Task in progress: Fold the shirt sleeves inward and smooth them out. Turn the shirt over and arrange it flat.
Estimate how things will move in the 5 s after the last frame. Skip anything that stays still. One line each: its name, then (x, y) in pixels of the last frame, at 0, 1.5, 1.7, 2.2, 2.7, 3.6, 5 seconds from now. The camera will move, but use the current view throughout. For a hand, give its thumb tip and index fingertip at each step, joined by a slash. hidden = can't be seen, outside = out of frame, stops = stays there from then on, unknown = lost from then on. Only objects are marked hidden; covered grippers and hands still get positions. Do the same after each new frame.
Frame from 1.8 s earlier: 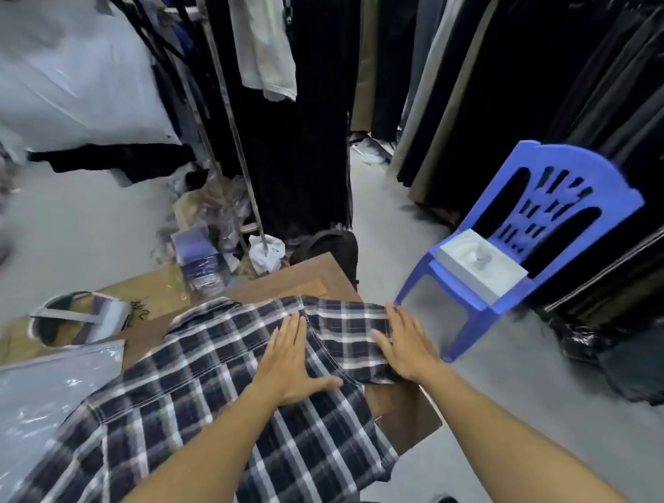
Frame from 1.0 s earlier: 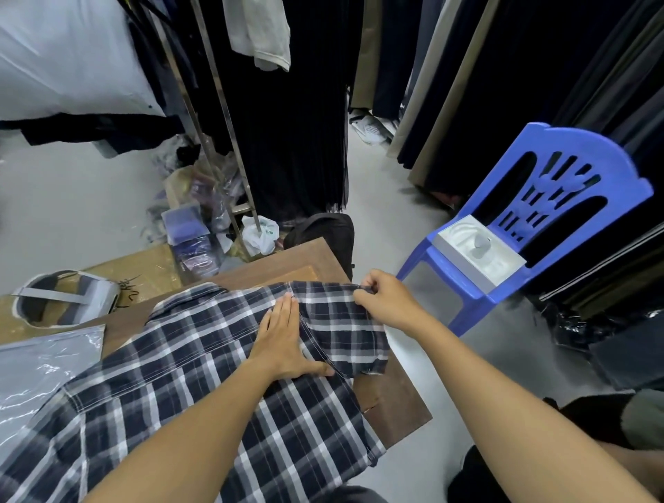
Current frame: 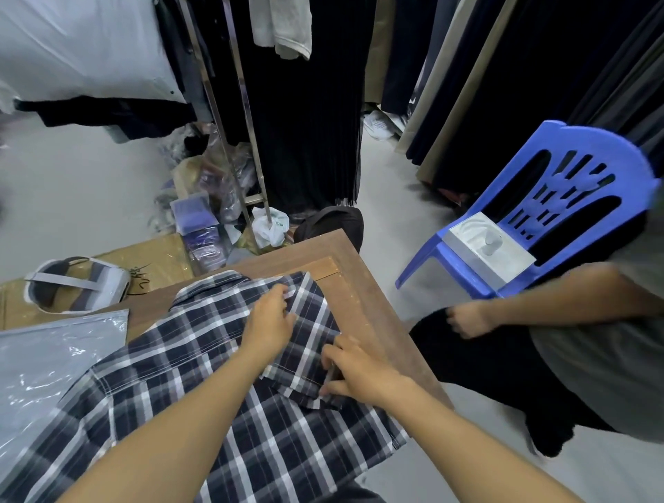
dark plaid short-sleeved shirt: (228, 404) (217, 424) (210, 426) (210, 428) (229, 420) (245, 416) (184, 273)
left hand: (293, 312)/(288, 292) (33, 470)/outside (9, 474)/outside (111, 391)/(89, 403) (117, 374)/(116, 372) (130, 393)/(98, 407) outside
right hand: (319, 390)/(328, 367) outside/(111, 384) outside/(110, 383) (133, 461)/(132, 356) (123, 488)/(146, 408) (296, 294)/(296, 287) (261, 121)/(263, 112)

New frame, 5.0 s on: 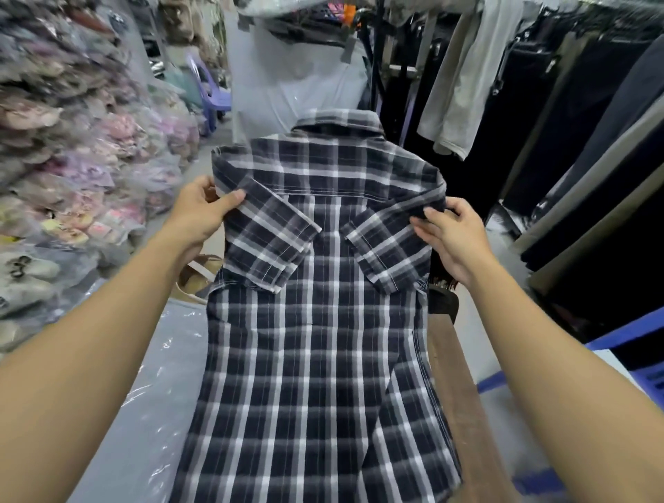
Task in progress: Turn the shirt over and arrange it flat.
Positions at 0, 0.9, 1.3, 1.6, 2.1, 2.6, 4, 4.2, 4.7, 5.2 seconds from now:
dark plaid short-sleeved shirt: (324, 311) (321, 402) (321, 405) (325, 406) (324, 425) (326, 419) (323, 419) (323, 426) (323, 430) (335, 427)
left hand: (244, 195)/(239, 187) (228, 369)/(232, 378) (230, 379)/(235, 380) (245, 381)/(232, 375) (235, 393)/(229, 395) (236, 310)/(224, 321) (273, 333)/(250, 309) (303, 342)/(288, 307) (323, 441)/(324, 350) (334, 437)/(333, 342)
right hand: (426, 211)/(429, 205) (409, 372)/(416, 371) (420, 375)/(408, 374) (414, 377)/(410, 378) (415, 408)/(417, 402) (416, 320)/(417, 342) (386, 335)/(401, 315) (388, 335)/(406, 319) (407, 384)/(439, 377) (420, 396)/(419, 390)

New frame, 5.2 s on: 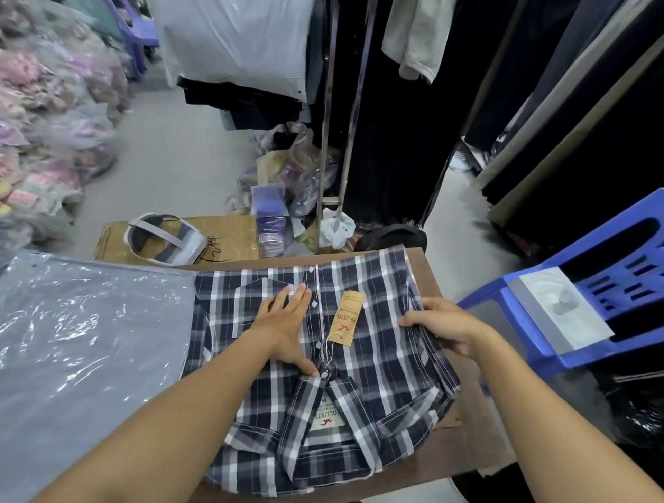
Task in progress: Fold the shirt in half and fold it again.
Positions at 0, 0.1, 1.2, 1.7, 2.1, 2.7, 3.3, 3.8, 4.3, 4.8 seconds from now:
dark plaid short-sleeved shirt: (320, 363) (320, 360) (244, 372) (243, 367) (242, 363) (249, 373) (246, 371) (265, 365) (346, 336) (349, 333)
left hand: (320, 372)/(309, 285) (322, 371)/(311, 285) (222, 299)/(228, 307) (205, 304)/(192, 308) (241, 297)/(231, 269) (244, 301)/(233, 273) (239, 285)/(230, 271) (224, 271)/(224, 275) (264, 343)/(257, 349) (270, 334)/(255, 341)
right hand: (399, 323)/(397, 318) (389, 317)/(387, 309) (245, 305)/(259, 297) (253, 315)/(268, 279) (251, 312)/(264, 285) (257, 306)/(277, 272) (277, 363)/(290, 334) (316, 378)/(320, 362) (390, 287)/(374, 277) (393, 287)/(375, 269)

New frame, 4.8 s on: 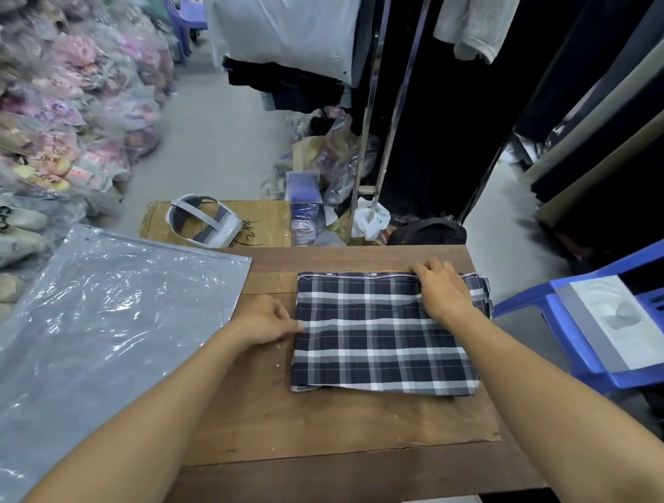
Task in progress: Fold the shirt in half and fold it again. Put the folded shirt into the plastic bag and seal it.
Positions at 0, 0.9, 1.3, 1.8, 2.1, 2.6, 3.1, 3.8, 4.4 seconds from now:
dark plaid short-sleeved shirt: (386, 332) (397, 330) (397, 330) (397, 330) (397, 330) (397, 330) (397, 330) (397, 332) (345, 326)
clear gray plastic zip bag: (114, 332) (132, 327) (148, 315) (158, 319) (158, 321) (146, 327) (132, 331) (111, 336) (123, 339)
left hand: (303, 325)/(288, 330) (267, 307)/(254, 302) (276, 301)/(257, 298) (265, 303)/(265, 308) (259, 308)/(264, 293) (228, 289)/(248, 266) (229, 293)/(253, 250) (229, 332)/(235, 266) (234, 342)/(244, 260)
right hand: (434, 287)/(415, 265) (274, 351)/(271, 326) (276, 361)/(272, 340) (275, 305)/(277, 302) (263, 337)/(263, 310) (258, 378)/(265, 296) (259, 377)/(266, 298) (304, 323)/(297, 320) (274, 320)/(261, 317)

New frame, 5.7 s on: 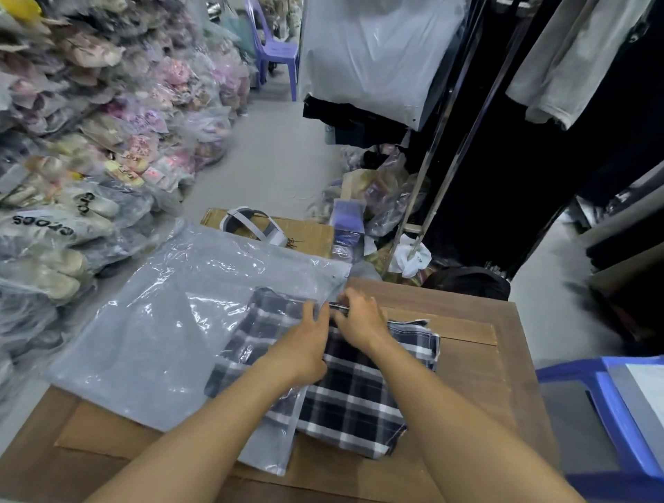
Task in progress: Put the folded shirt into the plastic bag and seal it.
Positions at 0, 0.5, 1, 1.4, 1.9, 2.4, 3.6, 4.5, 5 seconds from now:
dark plaid short-sleeved shirt: (330, 371) (325, 369) (230, 359) (205, 360) (197, 363) (196, 361) (244, 360) (241, 360) (325, 351)
clear gray plastic zip bag: (213, 337) (206, 337) (217, 354) (221, 357) (218, 355) (215, 351) (255, 347) (257, 352) (336, 343)
left hand: (312, 362)/(329, 302) (314, 361)/(321, 294) (339, 371)/(336, 299) (341, 375)/(343, 300) (347, 360)/(354, 312) (342, 260)/(345, 256) (357, 239)/(364, 248) (244, 289)/(212, 277) (334, 332)/(303, 277)
right hand: (330, 308)/(338, 299) (411, 339)/(414, 335) (337, 315)/(348, 314) (336, 332)/(333, 331) (360, 282)/(356, 291) (350, 271)/(347, 278) (354, 479)/(358, 480) (284, 339)/(316, 303) (368, 338)/(395, 302)

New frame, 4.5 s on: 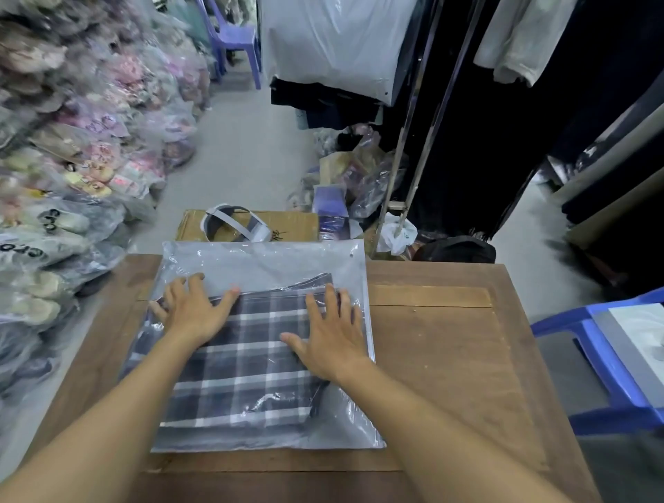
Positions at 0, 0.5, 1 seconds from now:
dark plaid short-sleeved shirt: (244, 358) (327, 336) (344, 331)
clear gray plastic zip bag: (259, 347) (337, 327) (352, 320)
left hand: (237, 286)/(201, 279) (334, 317)/(295, 266) (355, 317)/(309, 266)
right hand: (285, 331)/(313, 290) (368, 317)/(390, 279) (387, 313)/(403, 274)

